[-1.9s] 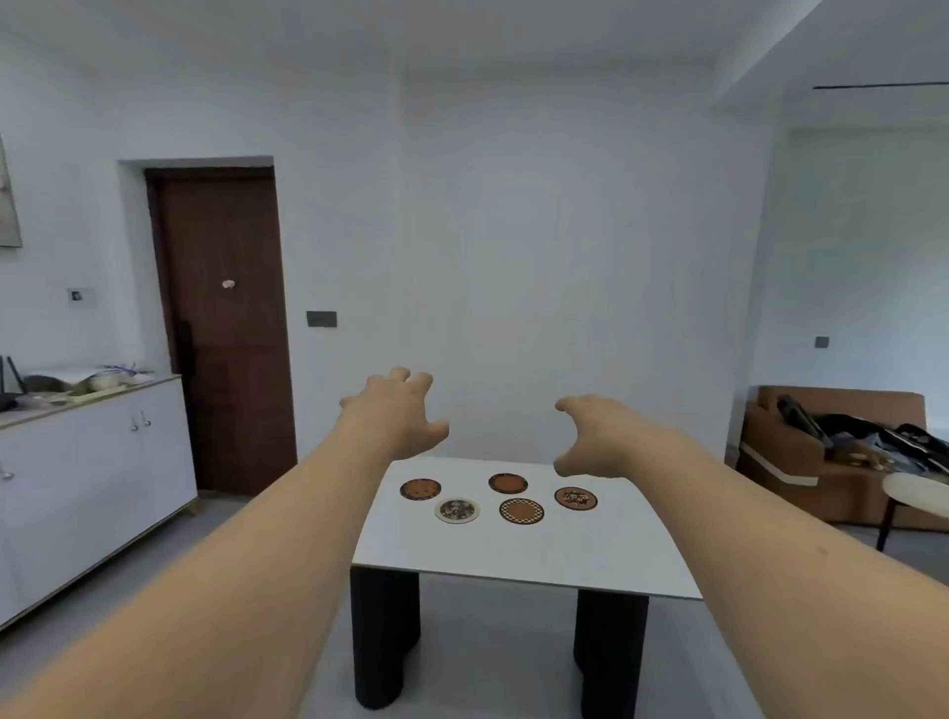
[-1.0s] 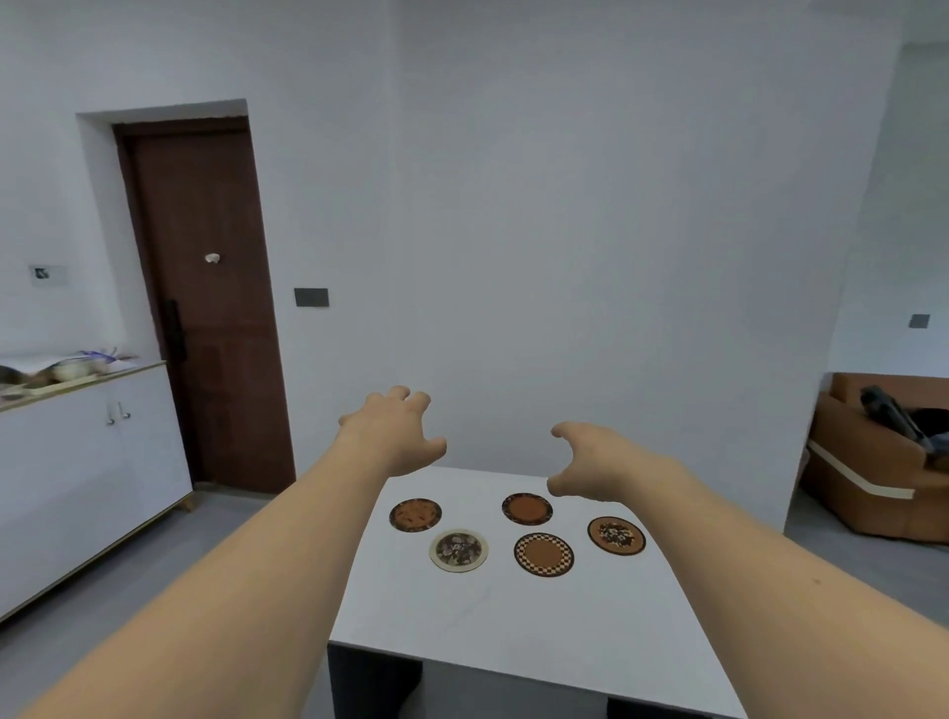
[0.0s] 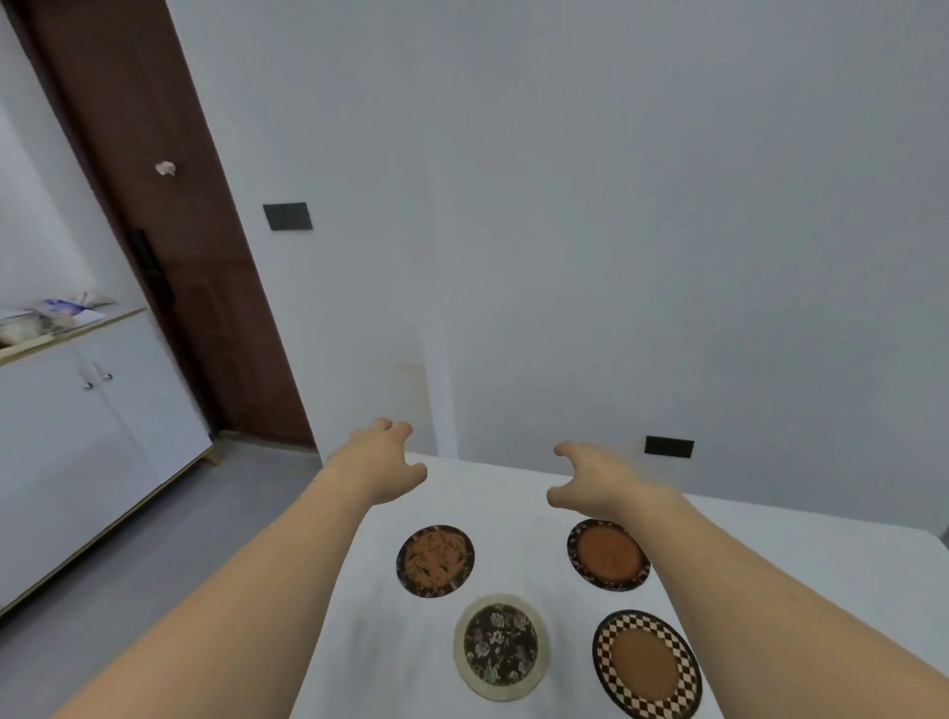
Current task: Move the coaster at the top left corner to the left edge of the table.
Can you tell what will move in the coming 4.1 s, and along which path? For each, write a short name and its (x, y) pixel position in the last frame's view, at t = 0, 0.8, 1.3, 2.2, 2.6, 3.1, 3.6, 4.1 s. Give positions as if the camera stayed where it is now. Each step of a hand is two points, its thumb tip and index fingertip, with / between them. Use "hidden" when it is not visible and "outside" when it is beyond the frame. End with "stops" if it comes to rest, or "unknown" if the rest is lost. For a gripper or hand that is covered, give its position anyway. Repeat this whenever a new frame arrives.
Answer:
orange coaster with bird and branch pattern: (436, 560) (436, 560) (436, 559) (334, 554) (310, 557) stops
left hand: (422, 464)/(409, 425) (409, 528)/(399, 532) (404, 544)/(397, 543) (288, 553)/(290, 550) (265, 556)/(268, 554) (269, 556)/(271, 554) stops
right hand: (552, 490)/(557, 441) (465, 526)/(482, 523) (470, 549)/(470, 548) (370, 535)/(365, 534) (345, 537)/(337, 537) (348, 537)/(345, 538) stops

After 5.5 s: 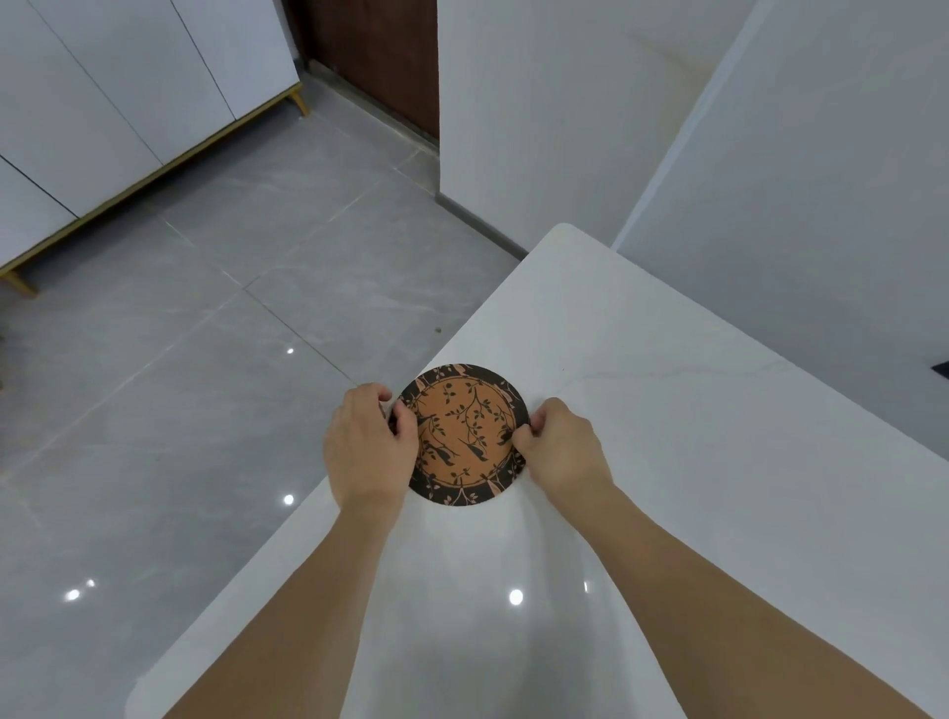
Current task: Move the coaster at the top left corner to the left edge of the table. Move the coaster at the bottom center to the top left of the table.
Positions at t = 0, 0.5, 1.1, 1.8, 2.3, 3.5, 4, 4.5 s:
orange coaster with bird and branch pattern: (461, 434) (478, 424) (455, 426) stops
cream-rimmed dark floral coaster: hidden outside outside outside (756, 616) (763, 429) (770, 428) (776, 428)
left hand: (398, 404)/(391, 402) (474, 429)/(450, 400) (796, 679)/(742, 645) (763, 718)/(759, 704) (770, 560)/(784, 580) (777, 361)/(753, 375) (772, 363)/(751, 375) (763, 363)/(744, 371)
right hand: (524, 424)/(533, 430) (703, 510)/(718, 474) outside outside (900, 691)/outside (866, 448)/(863, 471) stops

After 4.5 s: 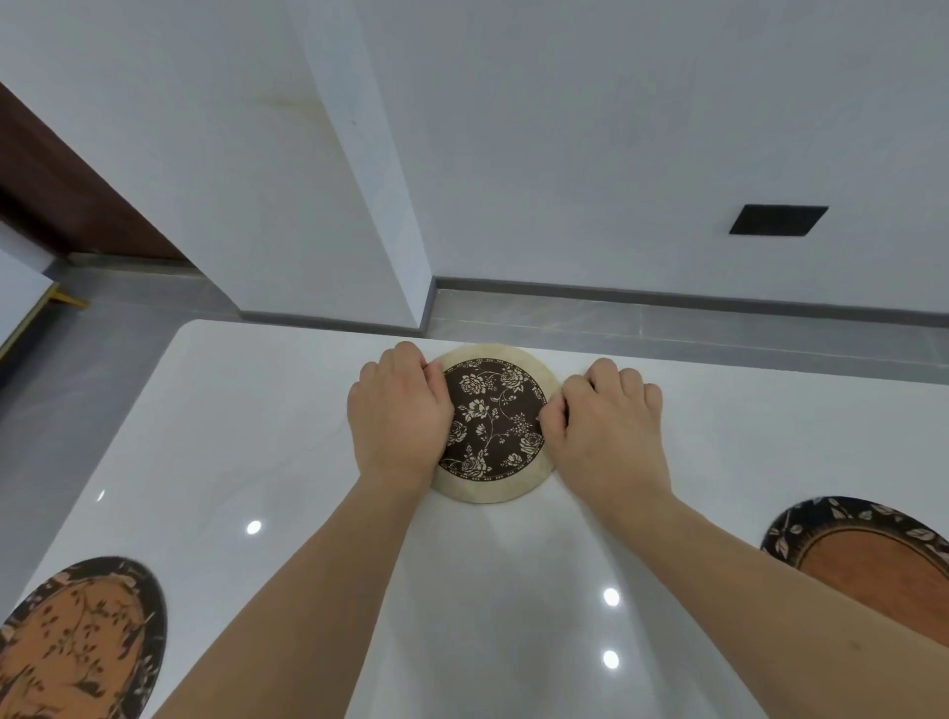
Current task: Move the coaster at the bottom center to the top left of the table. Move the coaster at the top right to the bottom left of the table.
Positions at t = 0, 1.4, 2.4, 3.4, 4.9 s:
brown coaster with black leafy rim: (872, 572) (837, 597) outside outside outside
left hand: (425, 364)/(415, 382) (819, 579)/(789, 540) outside outside outside
right hand: (565, 395)/(579, 422) outside outside outside outside

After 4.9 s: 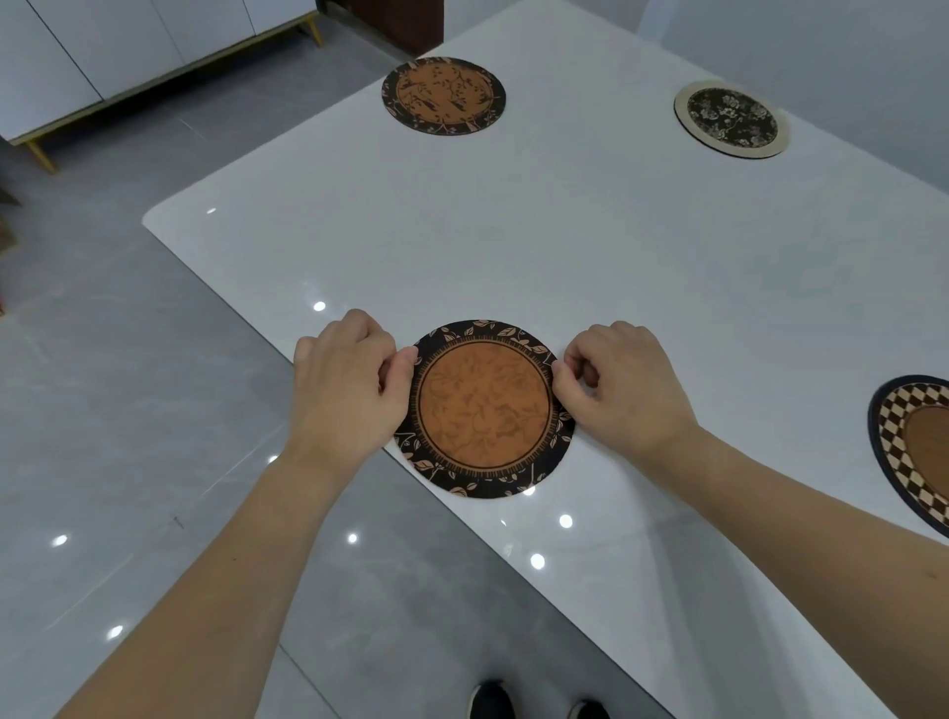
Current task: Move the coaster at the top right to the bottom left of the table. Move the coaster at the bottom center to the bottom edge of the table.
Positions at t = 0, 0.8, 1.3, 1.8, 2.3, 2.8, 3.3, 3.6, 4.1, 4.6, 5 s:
brown coaster with checkered border: (922, 449) (922, 449) (922, 449) (922, 449) (916, 458) (886, 462) (890, 464) (906, 463) (899, 614) (896, 616) (912, 651)
left hand: (403, 348)/(382, 383) (401, 353)/(382, 384) (401, 354)/(382, 384) (411, 338)/(397, 329) (804, 337)/(771, 325) (921, 404)/(899, 384) (920, 392)/(890, 375) (936, 388)/(927, 386) (895, 593)/(901, 609) (869, 571)/(851, 585) (884, 637)/(865, 652)
right hand: (559, 364)/(579, 384) (559, 365)/(580, 383) (560, 365)/(582, 386) (616, 344)/(615, 351) outside outside outside outside outside outside outside

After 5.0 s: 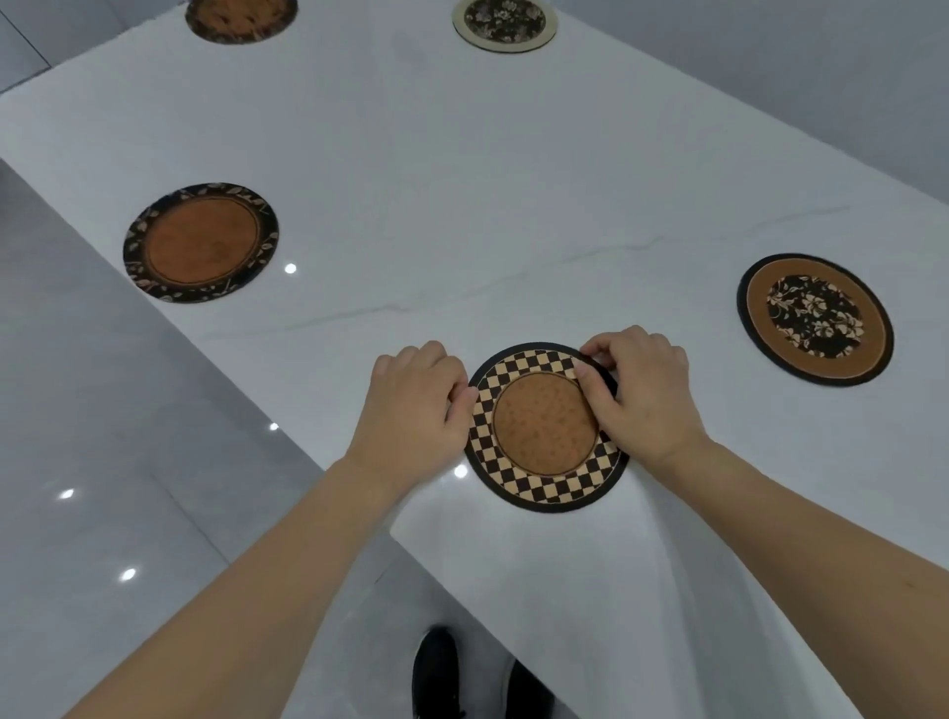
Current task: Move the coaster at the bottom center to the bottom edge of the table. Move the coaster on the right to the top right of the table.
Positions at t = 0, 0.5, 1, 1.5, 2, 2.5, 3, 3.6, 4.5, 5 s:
brown coaster with checkered border: (544, 426) (540, 500) (545, 523) (541, 533) (537, 538) (543, 530) stops
tan coaster with black floral center: (816, 317) (816, 317) (816, 317) (816, 317) (816, 317) (816, 317) (812, 316) (701, 310) (675, 301) (675, 312)
left hand: (465, 386)/(456, 400) (453, 459)/(437, 478) (455, 480)/(434, 500) (478, 472)/(456, 471) (480, 485)/(463, 470) (556, 360)/(546, 357) (781, 281)/(751, 261) (664, 257)/(660, 253) (637, 248)/(633, 245) (633, 250)/(632, 256)
right hand: (581, 364)/(582, 356) (582, 424)/(579, 429) (582, 430)/(586, 448) (583, 436)/(595, 460) (581, 438)/(594, 463) (759, 354)/(738, 365) (869, 356)/(882, 356) (773, 380)/(781, 350) (767, 374)/(741, 335) (770, 371)/(745, 346)

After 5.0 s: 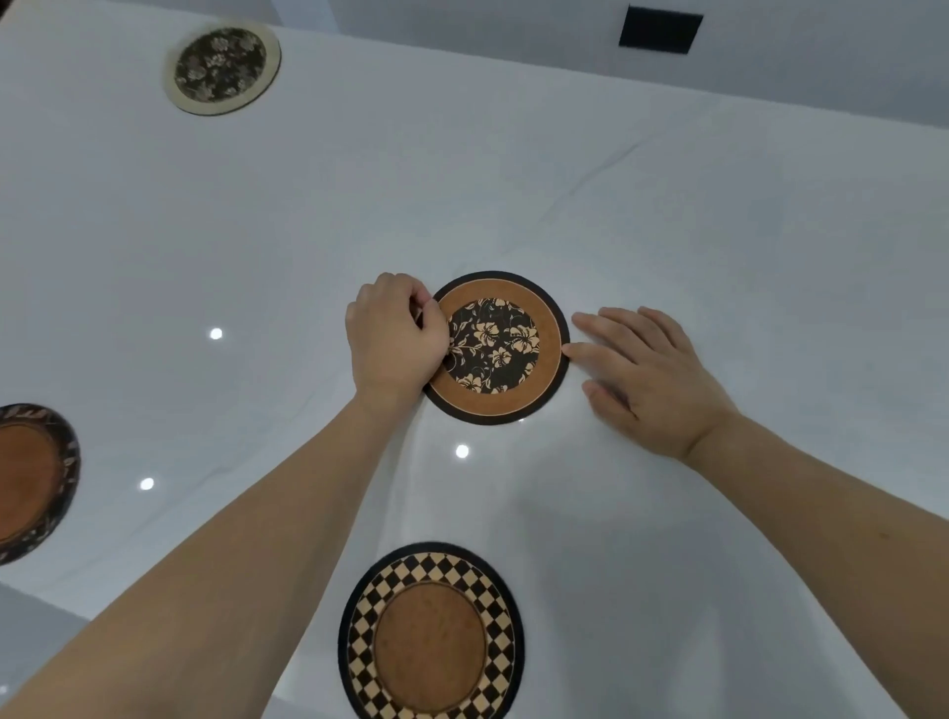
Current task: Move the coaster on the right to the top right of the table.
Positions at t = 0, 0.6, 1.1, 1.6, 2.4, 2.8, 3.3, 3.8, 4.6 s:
tan coaster with black floral center: (492, 347) (491, 351) (493, 352) (496, 336) (564, 146) (575, 131) stops
left hand: (426, 304)/(428, 309) (439, 320)/(437, 297) (431, 303)/(433, 299) (430, 278)/(437, 274) (510, 80)/(517, 81) (527, 79)/(534, 73) (525, 70)/(525, 60) (526, 75)/(530, 77) (527, 72)/(532, 68)
right hand: (593, 378)/(572, 350) (558, 334)/(563, 318) (569, 330)/(571, 317) (578, 305)/(571, 293) (651, 113)/(641, 111) stops

